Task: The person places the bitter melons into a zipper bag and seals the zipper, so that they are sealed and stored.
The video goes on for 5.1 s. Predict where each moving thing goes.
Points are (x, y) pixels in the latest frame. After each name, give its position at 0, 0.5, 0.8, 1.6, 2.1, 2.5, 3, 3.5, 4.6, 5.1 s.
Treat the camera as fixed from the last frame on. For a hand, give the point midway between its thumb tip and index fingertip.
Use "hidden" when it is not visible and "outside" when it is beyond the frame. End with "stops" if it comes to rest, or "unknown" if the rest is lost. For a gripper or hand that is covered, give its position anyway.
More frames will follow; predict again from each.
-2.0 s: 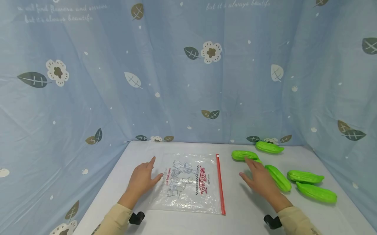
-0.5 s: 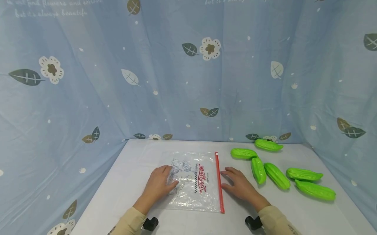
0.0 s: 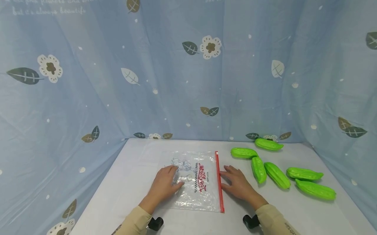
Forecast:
left hand: (179, 177) (190, 175) (196, 177) (207, 174) (214, 173) (216, 172) (214, 173) (207, 173) (213, 177) (211, 172)

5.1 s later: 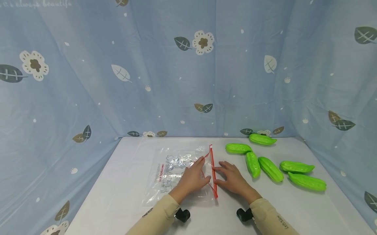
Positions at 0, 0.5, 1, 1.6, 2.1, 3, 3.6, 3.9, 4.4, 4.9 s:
green bitter melon: (253, 164) (253, 164) (253, 164) (253, 164) (253, 164) (253, 164) (253, 165) (252, 165) (250, 165) (245, 168)
right hand: (213, 177) (213, 176) (213, 175) (218, 172) (228, 169) (251, 164) (252, 167) (252, 168) (250, 169) (245, 172)

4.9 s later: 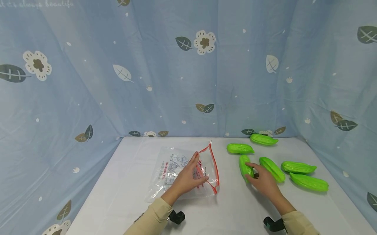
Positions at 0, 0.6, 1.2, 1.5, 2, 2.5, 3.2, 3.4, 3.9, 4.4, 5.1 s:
green bitter melon: (246, 168) (239, 172) (236, 172) (236, 171) (231, 169) (224, 166) (218, 166) (216, 165) (214, 165) stops
right hand: (246, 172) (239, 175) (237, 177) (236, 176) (232, 175) (224, 173) (218, 173) (217, 172) (215, 171) (213, 170) (211, 169)

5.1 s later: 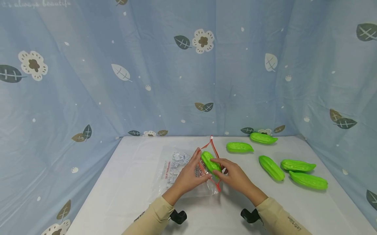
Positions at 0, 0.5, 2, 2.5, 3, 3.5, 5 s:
green bitter melon: (211, 164) (211, 165) (209, 167) (209, 170) (208, 170) (207, 172) hidden
right hand: (210, 168) (211, 166) (209, 165) (212, 164) (223, 165) (242, 167) (272, 173)

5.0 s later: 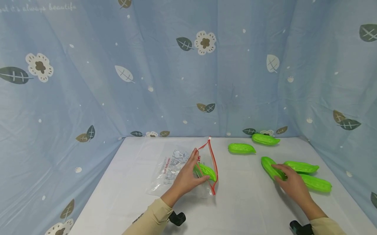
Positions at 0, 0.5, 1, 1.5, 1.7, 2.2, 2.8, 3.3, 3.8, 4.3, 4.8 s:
green bitter melon: (273, 170) (265, 171) (252, 172) (241, 173) (239, 174) (239, 174) (239, 169) (234, 166) (227, 167) (221, 166) (216, 164)
right hand: (274, 174) (267, 175) (254, 176) (242, 179) (241, 180) (241, 180) (241, 175) (237, 173) (231, 175) (225, 173) (220, 171)

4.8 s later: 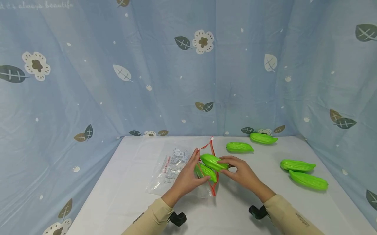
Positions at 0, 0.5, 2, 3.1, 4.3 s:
green bitter melon: (214, 163) (212, 162) (207, 165) (205, 165) hidden
right hand: (218, 170) (214, 167) (208, 169) (219, 169) (241, 160)

